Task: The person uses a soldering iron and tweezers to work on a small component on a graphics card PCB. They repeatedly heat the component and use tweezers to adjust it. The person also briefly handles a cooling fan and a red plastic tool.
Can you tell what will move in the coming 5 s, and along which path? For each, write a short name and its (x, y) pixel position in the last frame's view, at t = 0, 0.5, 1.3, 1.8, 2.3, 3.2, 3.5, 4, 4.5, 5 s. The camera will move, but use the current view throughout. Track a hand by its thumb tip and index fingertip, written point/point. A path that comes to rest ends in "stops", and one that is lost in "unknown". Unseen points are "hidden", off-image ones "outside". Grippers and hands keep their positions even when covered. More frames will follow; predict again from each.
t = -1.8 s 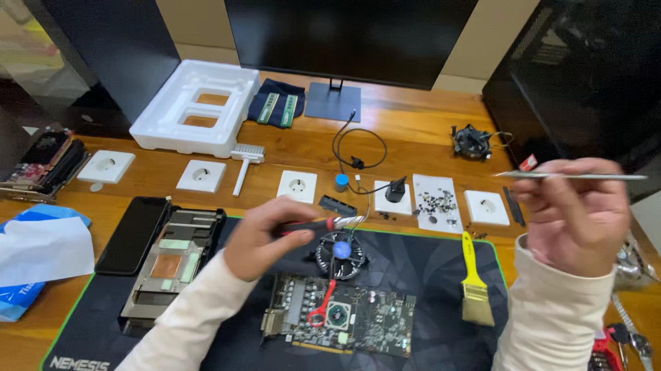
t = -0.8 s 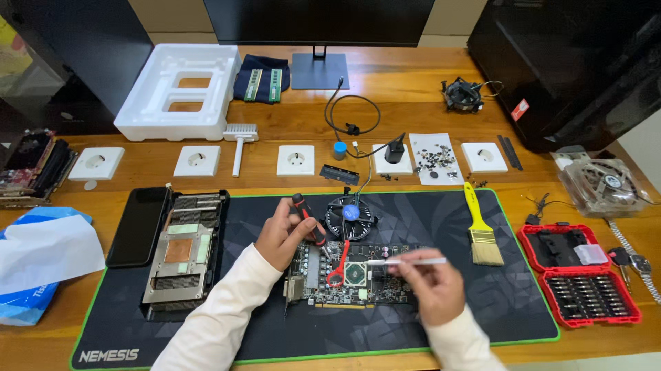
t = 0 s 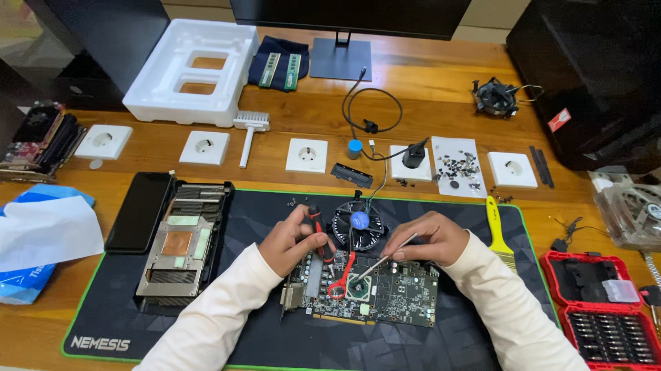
right hand: (391, 258)/(387, 253) (381, 260)/(374, 257) stops

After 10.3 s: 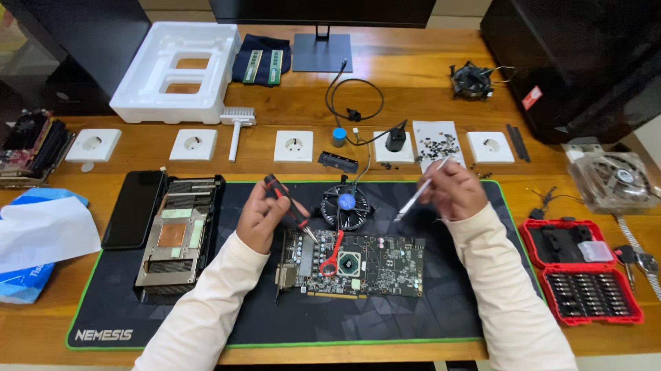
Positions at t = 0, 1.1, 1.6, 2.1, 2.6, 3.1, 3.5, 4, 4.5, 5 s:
red and black screwdriver: (292, 209) (269, 210) (308, 202) (312, 208) (295, 211) (309, 216) (316, 217) stops
thin silver metal tool: (421, 190) (439, 215) (387, 221) (380, 223) (399, 222) (378, 232) (370, 237) (365, 241) stops
left hand: (286, 198)/(285, 190) (262, 199)/(269, 189) (314, 201)/(310, 185) (319, 212)/(318, 201) (299, 203)/(302, 198) (316, 216)/(313, 207) (322, 222)/(320, 215) (325, 226)/(323, 219) stops
right hand: (434, 170)/(427, 174) (464, 200)/(452, 201) (399, 205)/(391, 207) (387, 218)/(380, 219) (413, 203)/(402, 211) (387, 222)/(380, 227) (381, 229)/(372, 231) (376, 233)/(367, 235) stops

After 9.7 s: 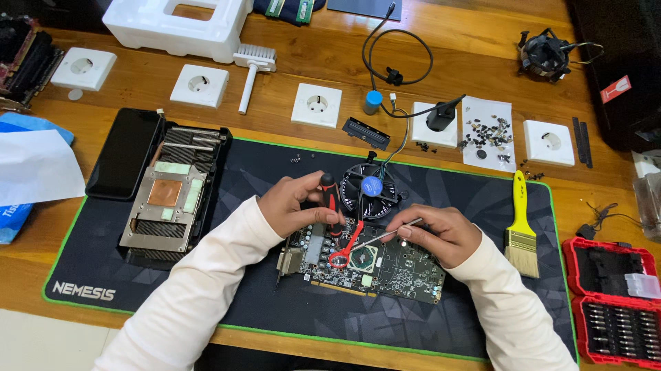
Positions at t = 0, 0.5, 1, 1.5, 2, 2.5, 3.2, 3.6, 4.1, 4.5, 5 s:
left hand: (343, 218)/(343, 204) (342, 221)/(342, 203) (342, 219)/(342, 203) (343, 220)/(342, 204) (342, 220)/(343, 204) (342, 221)/(343, 205) (339, 212)/(348, 189) (338, 212)/(348, 188) (338, 215)/(347, 193) stops

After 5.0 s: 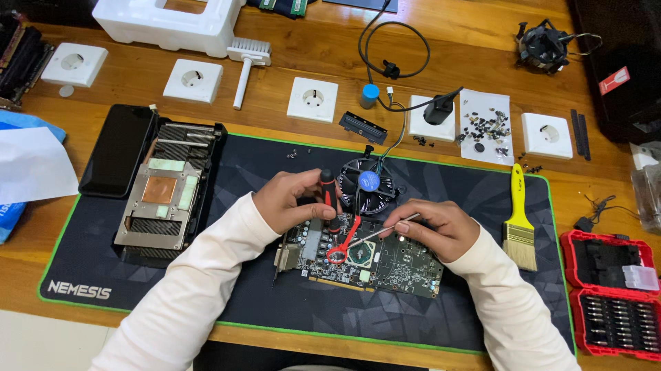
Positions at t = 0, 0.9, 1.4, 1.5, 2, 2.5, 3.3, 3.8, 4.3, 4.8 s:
red and black screwdriver: (329, 203) (329, 202) (330, 202) (329, 202) (329, 200) (283, 169) (267, 162) (267, 162) (271, 162) (273, 163)
thin silver metal tool: (381, 231) (382, 230) (382, 230) (382, 230) (385, 227) (437, 199) (492, 179) (488, 172) (458, 176) (447, 181)
left hand: (336, 213)/(343, 193) (335, 212)/(343, 193) (334, 212)/(342, 192) (334, 213)/(342, 192) (335, 208)/(341, 191) (281, 159)/(293, 146) (257, 148)/(274, 136) (259, 146)/(276, 134) (264, 146)/(280, 134) (263, 146)/(280, 137)
right hand: (398, 224)/(383, 226) (398, 223)/(384, 225) (398, 224)/(384, 225) (397, 223)/(385, 225) (399, 222)/(388, 223) (466, 177)/(446, 180) (500, 183)/(495, 152) (491, 158)/(481, 147) (452, 177)/(453, 174) (447, 186)/(447, 189)

